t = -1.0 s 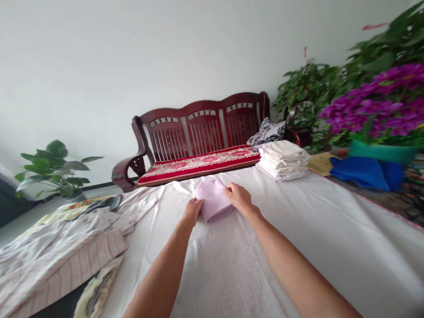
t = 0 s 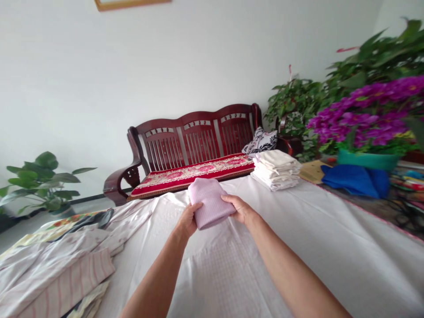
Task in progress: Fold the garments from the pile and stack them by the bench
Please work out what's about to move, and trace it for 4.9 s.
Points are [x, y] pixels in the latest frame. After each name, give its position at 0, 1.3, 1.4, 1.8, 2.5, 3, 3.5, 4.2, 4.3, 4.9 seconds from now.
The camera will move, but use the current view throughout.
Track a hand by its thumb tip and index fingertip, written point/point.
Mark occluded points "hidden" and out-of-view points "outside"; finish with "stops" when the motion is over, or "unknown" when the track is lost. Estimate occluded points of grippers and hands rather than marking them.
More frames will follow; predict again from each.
folded lilac garment: [210, 203] [235, 182] [236, 181] [237, 181] stops
left hand: [204, 203]/[203, 198] [198, 217]/[196, 207] [198, 216]/[196, 207] [198, 216]/[196, 207] [197, 217]/[197, 208] [198, 217]/[199, 210] [199, 217]/[201, 214] [199, 232]/[206, 224] [196, 241]/[204, 230] [122, 253]/[130, 233]
right hand: [221, 196]/[218, 196] [242, 176]/[242, 176] [244, 176]/[244, 176] [245, 177]/[245, 177] [249, 176]/[247, 174] [232, 178]/[234, 171] [235, 184]/[237, 178] [221, 224]/[217, 214] [219, 230]/[214, 220] [219, 227]/[216, 220]

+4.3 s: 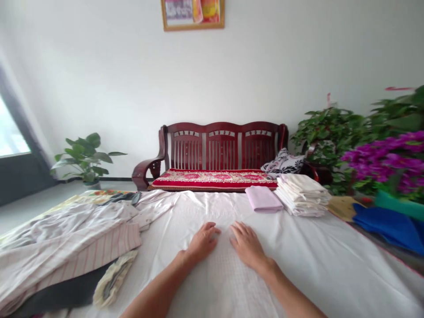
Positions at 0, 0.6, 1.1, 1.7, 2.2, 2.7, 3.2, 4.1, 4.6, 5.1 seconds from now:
white ribbed pants: hidden hidden hidden hidden hidden hidden [127, 196] [240, 211] [244, 219] [249, 227]
pink striped garment: [79, 254] [79, 254] [78, 252] [85, 244] [75, 270] [75, 270] [75, 270] [87, 268] [52, 235] [21, 256]
pale pink dotted garment: [93, 217] [93, 217] [93, 217] [93, 217] [93, 217] [93, 217] [162, 221] [159, 233] [109, 207] [104, 214]
left hand: [212, 240]/[221, 233] [151, 230]/[159, 216] [97, 238]/[102, 223] [147, 205]/[152, 197] [100, 214]/[105, 203] unknown
right hand: [234, 237]/[230, 226] [235, 235]/[232, 228] [236, 235]/[233, 228] [235, 236]/[232, 230] [235, 238]/[232, 231] [236, 239]/[231, 231] [233, 234]/[230, 226] [266, 205]/[262, 208] unknown

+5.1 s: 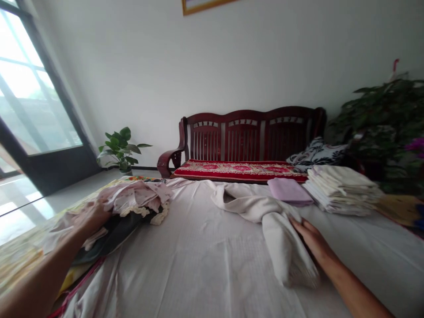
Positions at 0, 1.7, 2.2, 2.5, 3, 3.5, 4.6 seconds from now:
white ribbed pants: [270, 219] [244, 212] [245, 222] [246, 224] [244, 226] [243, 224] [243, 233]
pink striped garment: [83, 223] [94, 219] stops
right hand: [290, 217]/[285, 216] [330, 224]/[323, 214] [302, 232]/[303, 229] [321, 219]/[318, 221] [315, 262]/[304, 253] [325, 253]/[317, 252] [302, 209]/[302, 211]

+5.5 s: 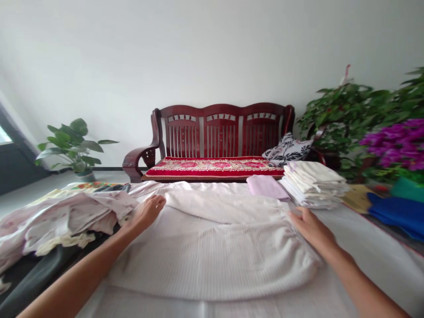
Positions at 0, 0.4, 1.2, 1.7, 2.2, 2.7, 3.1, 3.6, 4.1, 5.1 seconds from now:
white ribbed pants: [224, 241] [218, 243] [229, 255] [225, 242] stops
left hand: [164, 201]/[164, 204] [148, 246]/[143, 247] [184, 213]/[187, 214] [243, 217]/[244, 210] [202, 204]/[201, 194] [176, 193]/[173, 186] [175, 197]/[175, 191] [182, 202]/[179, 195] [233, 257]/[226, 231] [127, 277]/[130, 252]
right hand: [290, 211]/[294, 209] [283, 281]/[275, 282] unknown

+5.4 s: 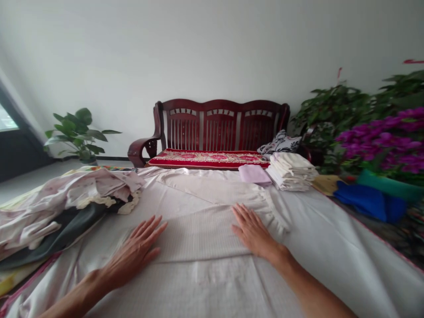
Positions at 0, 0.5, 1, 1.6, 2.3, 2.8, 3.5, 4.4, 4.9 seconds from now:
white ribbed pants: [212, 212] [212, 212] [210, 215] [215, 196] [219, 195] [221, 195] [218, 174] [222, 206] [217, 208]
left hand: [157, 246]/[166, 225] [120, 265]/[136, 247] [121, 248]/[127, 250] [149, 176]/[148, 179] [166, 172]/[166, 174] [167, 176]/[170, 172] [154, 161]/[155, 160] [163, 195]/[173, 194] [221, 184]/[217, 189]
right hand: [235, 225]/[234, 208] [274, 232]/[267, 222] [283, 234]/[274, 234] [262, 191]/[263, 195] [258, 186]/[261, 188] [255, 185]/[257, 190] [279, 179]/[278, 177] [286, 203]/[280, 203] [272, 199]/[276, 210]

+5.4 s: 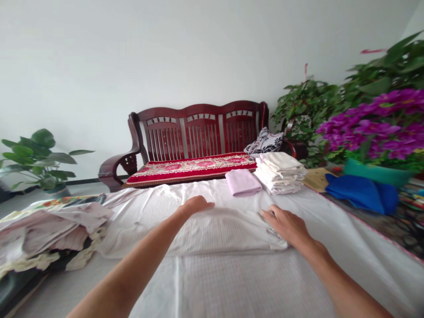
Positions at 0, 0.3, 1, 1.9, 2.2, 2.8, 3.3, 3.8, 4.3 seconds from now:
white ribbed pants: [207, 231] [208, 230] [201, 231] [199, 230] [200, 231] [201, 230] [200, 230] [200, 230] [195, 235]
right hand: [263, 211]/[268, 219] [264, 212]/[266, 216] [252, 219]/[251, 205] [253, 247]/[254, 251] [252, 246]/[254, 251] [253, 246]/[255, 252] [275, 236]/[274, 237] [283, 241]/[275, 245] [251, 240]/[252, 239]

